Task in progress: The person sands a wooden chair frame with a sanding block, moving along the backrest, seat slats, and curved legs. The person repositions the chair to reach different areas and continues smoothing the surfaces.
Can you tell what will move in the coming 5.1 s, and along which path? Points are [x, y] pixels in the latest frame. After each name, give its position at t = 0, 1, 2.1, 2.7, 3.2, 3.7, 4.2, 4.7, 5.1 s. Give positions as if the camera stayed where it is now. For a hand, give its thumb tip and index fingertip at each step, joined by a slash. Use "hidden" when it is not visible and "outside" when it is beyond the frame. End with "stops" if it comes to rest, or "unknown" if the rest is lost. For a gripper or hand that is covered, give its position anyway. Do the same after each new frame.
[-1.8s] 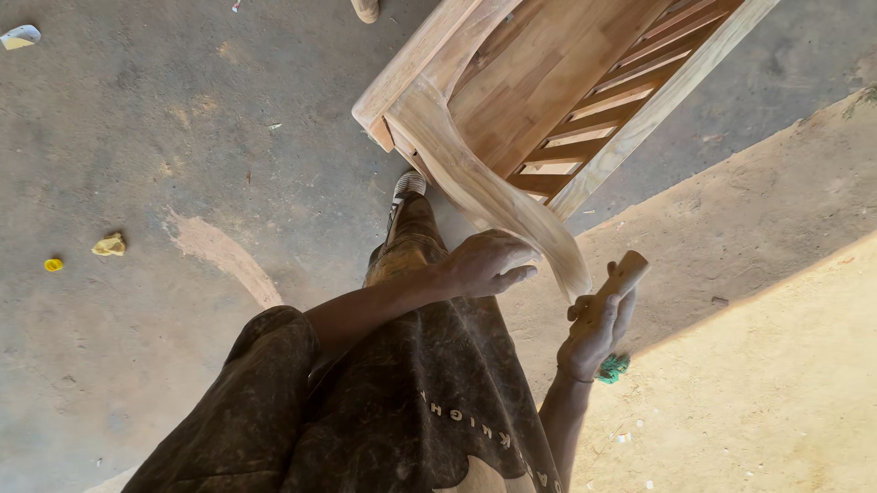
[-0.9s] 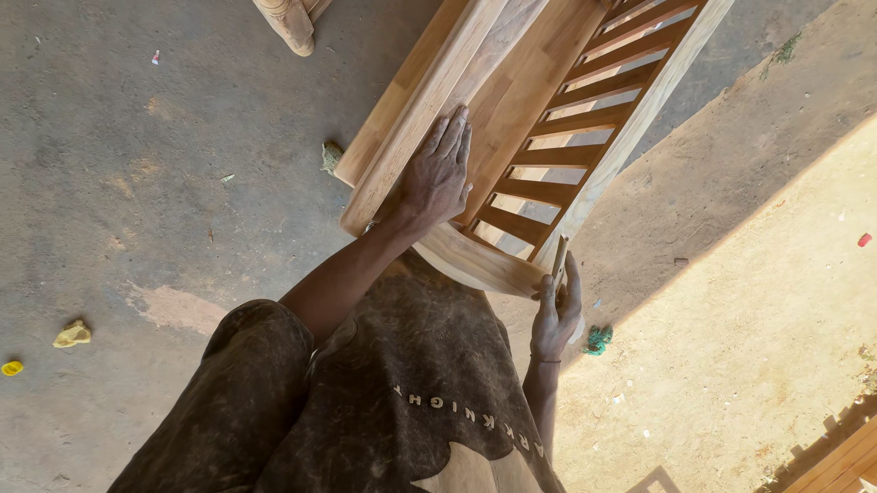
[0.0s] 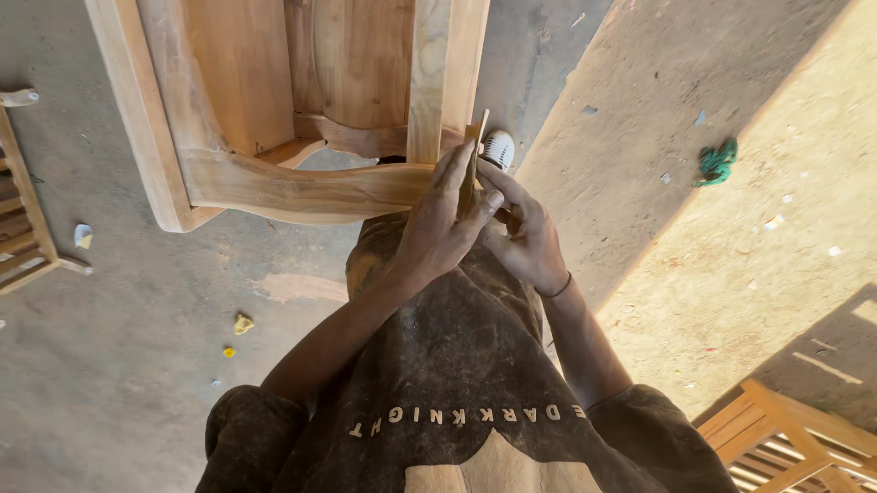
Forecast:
folded yellowish sandpaper piece: [474, 153] [438, 228] [421, 224] [435, 229] [424, 234] [430, 231] [403, 211] [458, 231] [443, 225]
left hand: [495, 200]/[468, 145] [416, 245]/[434, 210] [403, 245]/[423, 206] [405, 252]/[420, 218] [402, 237]/[429, 222] [369, 234]/[409, 216] [389, 225]/[432, 205] [410, 223]/[454, 208] [391, 232]/[438, 209]
right hand: [486, 221]/[490, 162] [419, 256]/[427, 235] [409, 257]/[420, 232] [402, 256]/[438, 215] [402, 265]/[451, 209] [416, 265]/[464, 203] [432, 265]/[467, 202] stops

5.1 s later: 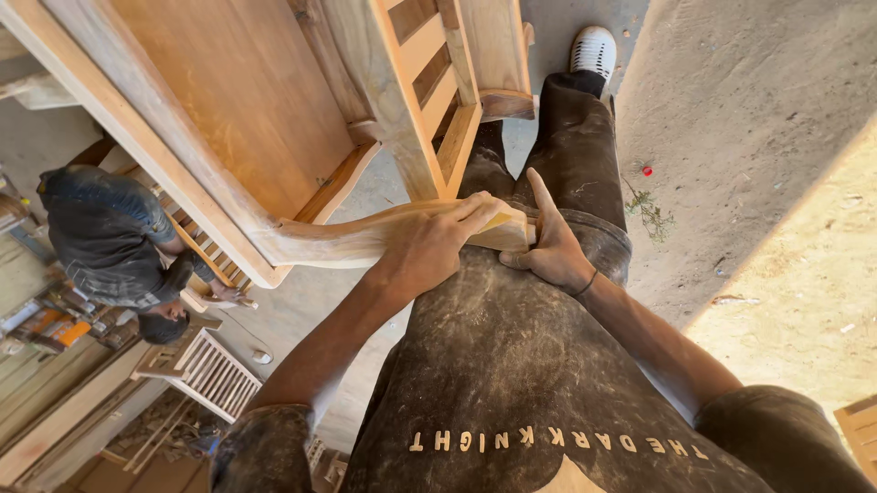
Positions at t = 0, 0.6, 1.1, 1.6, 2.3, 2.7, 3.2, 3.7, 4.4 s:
folded yellowish sandpaper piece: [495, 216] [474, 197] [459, 218] [436, 207] [437, 212] [429, 239] [481, 208] [467, 202] [445, 194]
left hand: [442, 237]/[485, 201] [434, 228]/[460, 185] [431, 247]/[471, 201] [408, 251]/[443, 196] [415, 228]/[462, 172] [414, 258]/[443, 223] [443, 227]/[472, 197] [437, 229]/[471, 193] [438, 222]/[471, 190]
right hand: [504, 256]/[532, 167] [503, 256]/[526, 164] [488, 243]/[506, 194] [471, 248]/[490, 210] [467, 241]/[494, 210] [459, 243]/[489, 212] [468, 236]/[493, 206] [475, 239]/[505, 185] [482, 236]/[515, 168]

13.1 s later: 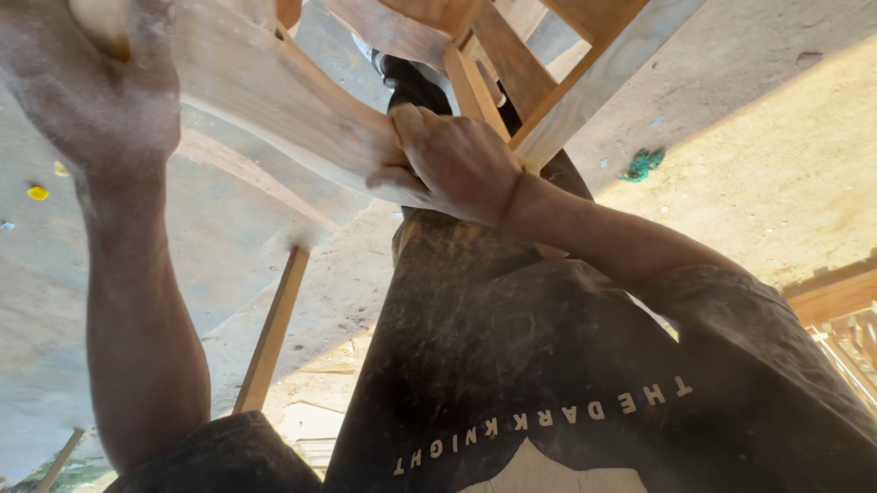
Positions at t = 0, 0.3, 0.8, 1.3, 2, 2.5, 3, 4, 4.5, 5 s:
folded yellowish sandpaper piece: [401, 125] [432, 142] [497, 181] [576, 227] [431, 137] [484, 149] [483, 142] [632, 200] [640, 173] [651, 168]
left hand: [166, 16]/outside [138, 45]/[114, 39] [131, 49]/[106, 22] [106, 55]/[87, 9] [87, 52]/[90, 30] [111, 32]/[114, 11] unknown
right hand: [361, 175]/[395, 124] [363, 151]/[355, 94] [403, 132]/[383, 70] [582, 181]/[551, 162] [459, 172]/[471, 160] [478, 164]/[502, 169] [519, 160]/[504, 148] [646, 196]/[642, 197] [655, 172]/[652, 172] [668, 163]/[664, 158]

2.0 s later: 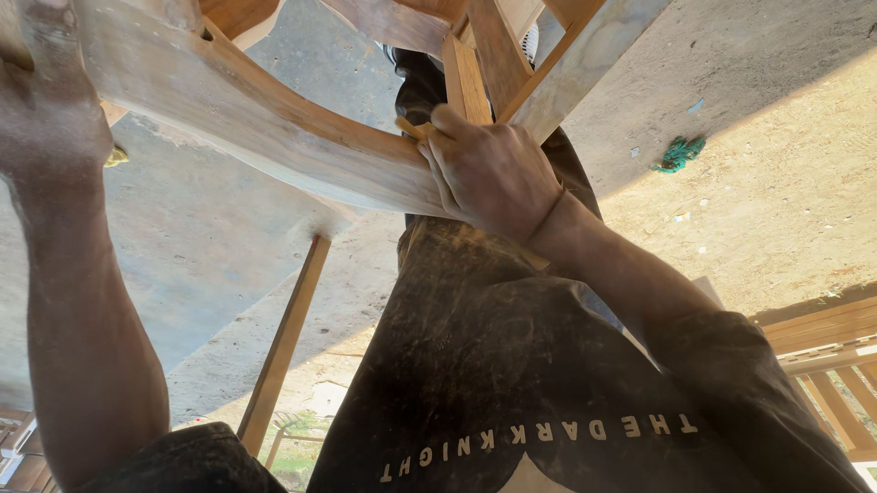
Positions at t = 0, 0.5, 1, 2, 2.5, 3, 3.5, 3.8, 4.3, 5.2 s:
folded yellowish sandpaper piece: [415, 131] [469, 144] [469, 136] [647, 195] [659, 165] [670, 160] [496, 124] [549, 181] [551, 171] [366, 94]
left hand: [68, 57]/[77, 34] [89, 35]/[98, 14] unknown
right hand: [444, 168]/[459, 155] [462, 160]/[489, 164] [507, 155]/[489, 142] [662, 191]/[659, 192] [676, 164]/[673, 164] [688, 154]/[685, 149] [530, 139]/[523, 117] [560, 148]/[537, 152] [576, 155]/[552, 158] [374, 105]/[345, 78]

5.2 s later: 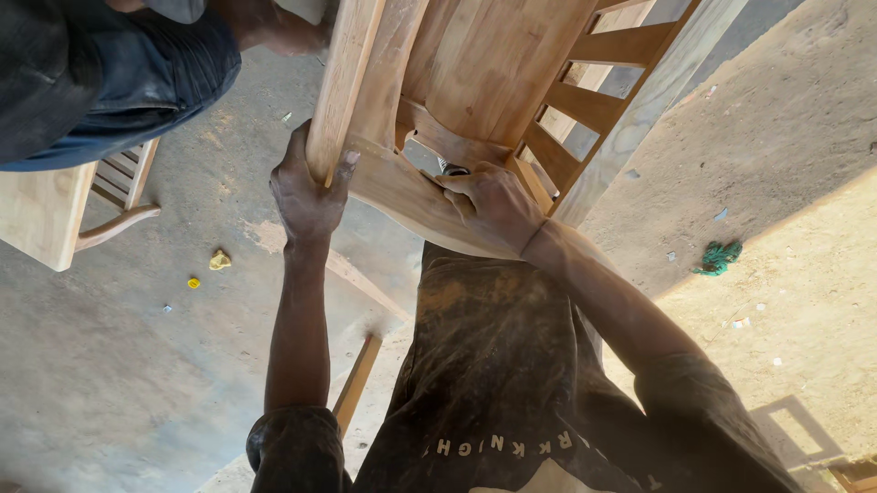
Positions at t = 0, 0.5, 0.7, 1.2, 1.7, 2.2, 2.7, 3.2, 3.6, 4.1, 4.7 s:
folded yellowish sandpaper piece: [449, 192] [418, 179] [421, 184] [421, 184] [422, 185] [422, 185] [424, 190] [425, 191] [566, 246] [520, 216] [412, 163]
left hand: [361, 154]/[313, 122] [371, 169]/[326, 133] [369, 173]/[326, 137] [375, 179]/[333, 139] [383, 181]/[335, 137] [375, 183]/[330, 139] [360, 175]/[324, 138] [344, 167]/[313, 130] [451, 241]/[424, 184] [451, 234]/[445, 184] [357, 159]/[337, 114]
right hand: [454, 199]/[437, 183] [437, 185]/[422, 175] [425, 192]/[413, 175] [425, 182]/[419, 169] [432, 182]/[422, 168] [429, 186]/[416, 164] [470, 222]/[440, 203] [477, 219]/[448, 210] [603, 270]/[578, 245] [529, 240]/[509, 212] [472, 216]/[439, 182]

